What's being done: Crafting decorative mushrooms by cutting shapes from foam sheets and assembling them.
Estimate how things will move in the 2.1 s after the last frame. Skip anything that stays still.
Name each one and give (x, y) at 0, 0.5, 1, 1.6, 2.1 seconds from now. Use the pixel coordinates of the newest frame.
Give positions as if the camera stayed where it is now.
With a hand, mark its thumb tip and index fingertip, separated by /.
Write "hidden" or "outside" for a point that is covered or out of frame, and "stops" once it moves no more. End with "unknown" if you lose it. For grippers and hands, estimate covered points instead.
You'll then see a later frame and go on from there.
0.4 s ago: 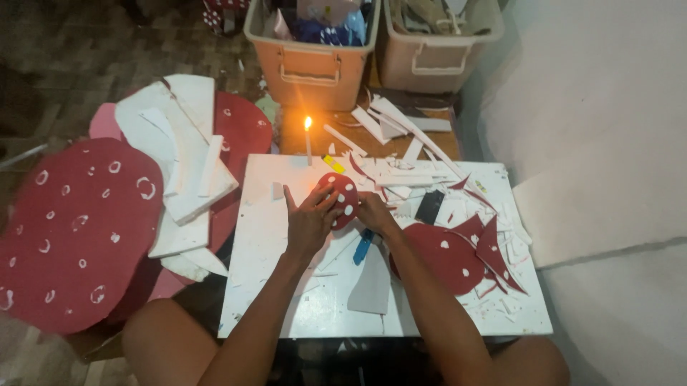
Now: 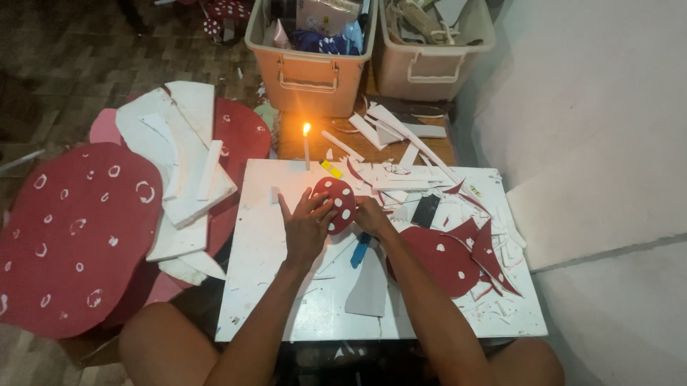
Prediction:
small red white-dotted foam mushroom: (335, 205) (335, 205) (336, 205) (334, 190) (339, 204)
left hand: (337, 211)/(334, 200) (337, 209)/(335, 199) (340, 210)/(337, 200) (314, 181)/(310, 175) (343, 207)/(338, 196)

